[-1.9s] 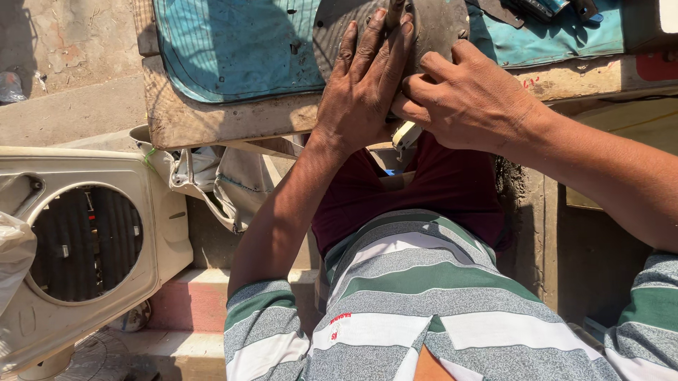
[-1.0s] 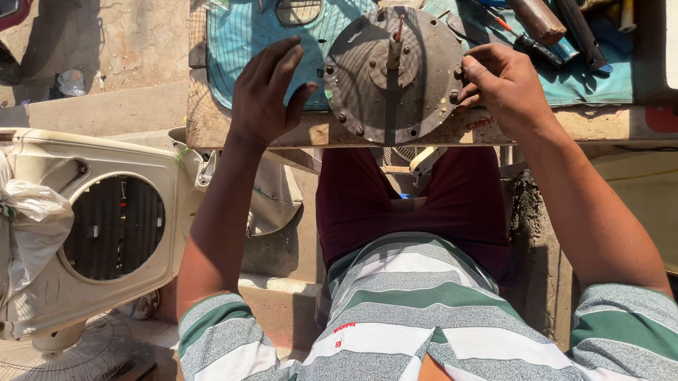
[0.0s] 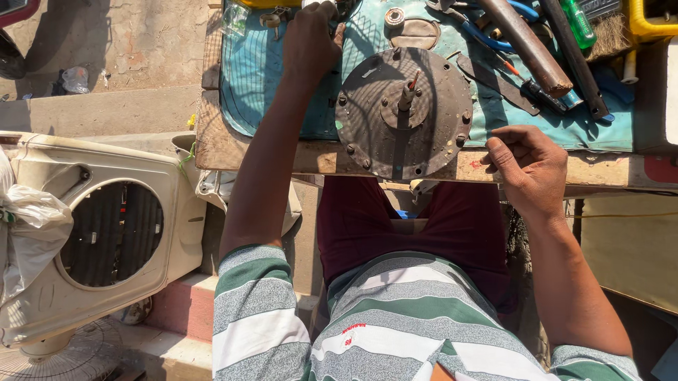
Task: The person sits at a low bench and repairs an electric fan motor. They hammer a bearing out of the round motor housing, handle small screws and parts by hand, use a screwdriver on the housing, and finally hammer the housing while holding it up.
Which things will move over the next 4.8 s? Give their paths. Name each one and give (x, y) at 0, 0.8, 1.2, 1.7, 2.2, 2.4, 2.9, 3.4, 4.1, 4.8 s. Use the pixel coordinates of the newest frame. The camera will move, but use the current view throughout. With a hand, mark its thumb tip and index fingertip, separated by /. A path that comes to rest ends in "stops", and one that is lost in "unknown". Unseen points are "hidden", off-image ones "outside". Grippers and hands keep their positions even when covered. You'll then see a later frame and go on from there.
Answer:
small dark screw: hidden (396, 199) (437, 201) (418, 170) (418, 172) (417, 170) (421, 169) (416, 170) hidden hidden
left hand: (343, 22)/(334, 18) (383, 203)/(380, 198) (413, 222)/(404, 195) (407, 174)/(402, 179) (412, 176)/(404, 181) (409, 176)/(403, 180) (408, 173)/(401, 178) (404, 172)/(404, 173) (404, 172)/(402, 176) (408, 171)/(407, 172)
right hand: (492, 142)/(494, 136) (420, 224)/(427, 201) (444, 201)/(448, 190) (427, 170)/(429, 167) (432, 175)/(430, 172) (430, 175)/(430, 171) (450, 180)/(429, 166) (432, 178)/(427, 157) (432, 176)/(420, 162) (431, 173)/(425, 164)

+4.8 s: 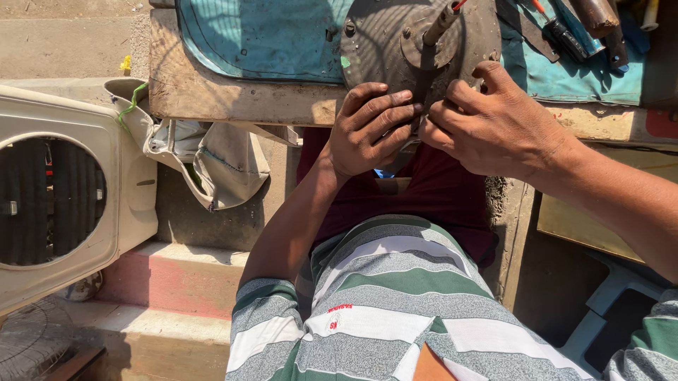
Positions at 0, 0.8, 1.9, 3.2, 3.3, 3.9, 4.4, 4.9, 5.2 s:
small dark screw: hidden hidden hidden hidden hidden outside (340, 9) outside (394, 4)
left hand: (411, 124)/(410, 124) outside outside outside unknown
right hand: (438, 125)/(432, 115) (490, 118)/(513, 118) (493, 129)/(512, 131) (507, 117)/(523, 121) (512, 106)/(524, 109) outside outside outside outside

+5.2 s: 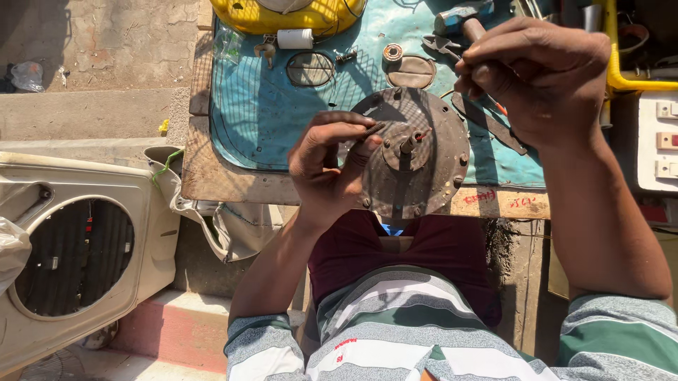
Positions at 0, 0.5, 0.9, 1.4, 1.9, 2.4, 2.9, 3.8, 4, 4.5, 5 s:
round metal fan motor housing: (405, 152) (405, 152) (405, 152) (405, 152) (405, 152) (403, 152) (381, 140) (386, 139) stops
small dark screw: (375, 128) (445, 198) (446, 212) (449, 206) (457, 219) (476, 210) (487, 199) (411, 189) stops
left hand: (374, 141)/(358, 132) (438, 212)/(448, 209) (451, 226)/(456, 221) (436, 215)/(450, 203) (449, 229)/(463, 216) (463, 226)/(459, 191) (368, 206)/(383, 203) (393, 198)/(403, 192) stops
right hand: (473, 72)/(470, 61) (451, 200)/(455, 189) (454, 214)/(454, 202) (454, 212)/(461, 205) (462, 223)/(466, 215) (492, 210)/(488, 203) (493, 197)/(500, 194) (423, 195)/(420, 191) (424, 195)/(419, 192) (429, 195)/(418, 189) (435, 194)/(420, 187)

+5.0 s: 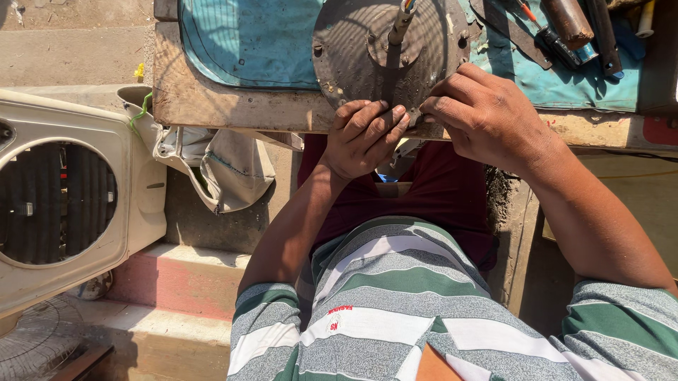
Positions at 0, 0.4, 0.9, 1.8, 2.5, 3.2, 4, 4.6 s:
left hand: (397, 125)/(407, 116) (397, 127)/(408, 116) (399, 125)/(408, 116) (400, 119)/(402, 117) (396, 120)/(399, 116) (393, 122)/(398, 116) (389, 30)/outside (407, 20)/outside
right hand: (444, 118)/(427, 109) (451, 126)/(424, 114) (448, 119)/(427, 99) (443, 128)/(438, 99) (452, 124)/(420, 110) (429, 120)/(424, 100) (437, 116)/(422, 93) (437, 108)/(429, 96)

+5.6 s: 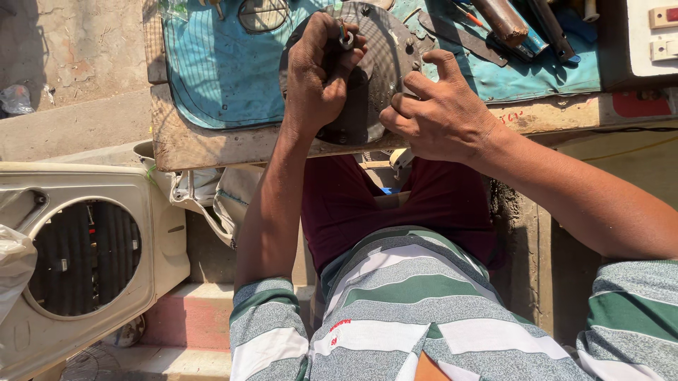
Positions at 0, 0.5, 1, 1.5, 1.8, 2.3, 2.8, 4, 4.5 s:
flat metal scraper blade: (462, 38) (449, 23) (385, 85) (382, 104) (387, 105) (403, 67) (393, 89) (359, 107) (356, 109)
left hand: (361, 48)/(346, 40) (364, 92)/(320, 27) (348, 151)/(310, 51) (352, 153)/(311, 54) (352, 151)/(312, 54) (353, 152)/(311, 56) (355, 149)/(310, 53) (382, 146)/(301, 70) (380, 140)/(310, 100)
right hand: (406, 118)/(406, 113) (471, 48)/(463, 31) (395, 87)/(402, 73) (387, 93)/(397, 81) (396, 90)/(404, 77) (400, 81)/(423, 78) (401, 80)/(428, 80) (376, 90)/(396, 88) (371, 93)/(396, 90)

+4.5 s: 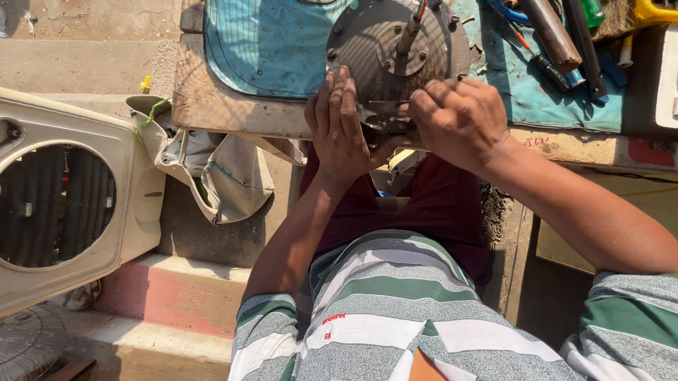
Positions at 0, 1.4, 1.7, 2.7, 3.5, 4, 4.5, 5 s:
flat metal scraper blade: (396, 103) (424, 88) (441, 65) (421, 67) (465, 45) (413, 64) (407, 66) (393, 78)
left hand: (407, 139)/(349, 84) (390, 135)/(313, 58) (405, 138)/(319, 76) (388, 146)/(317, 41) (381, 142)/(317, 38) (394, 141)/(323, 49) (403, 141)/(330, 69) (405, 135)/(349, 95)
right hand: (410, 90)/(435, 92) (430, 89)/(434, 69) (441, 74)/(444, 60) (437, 74)/(432, 71) (447, 87)/(430, 82) (436, 87)/(420, 74) (427, 84)/(413, 73) (416, 91)/(405, 79)

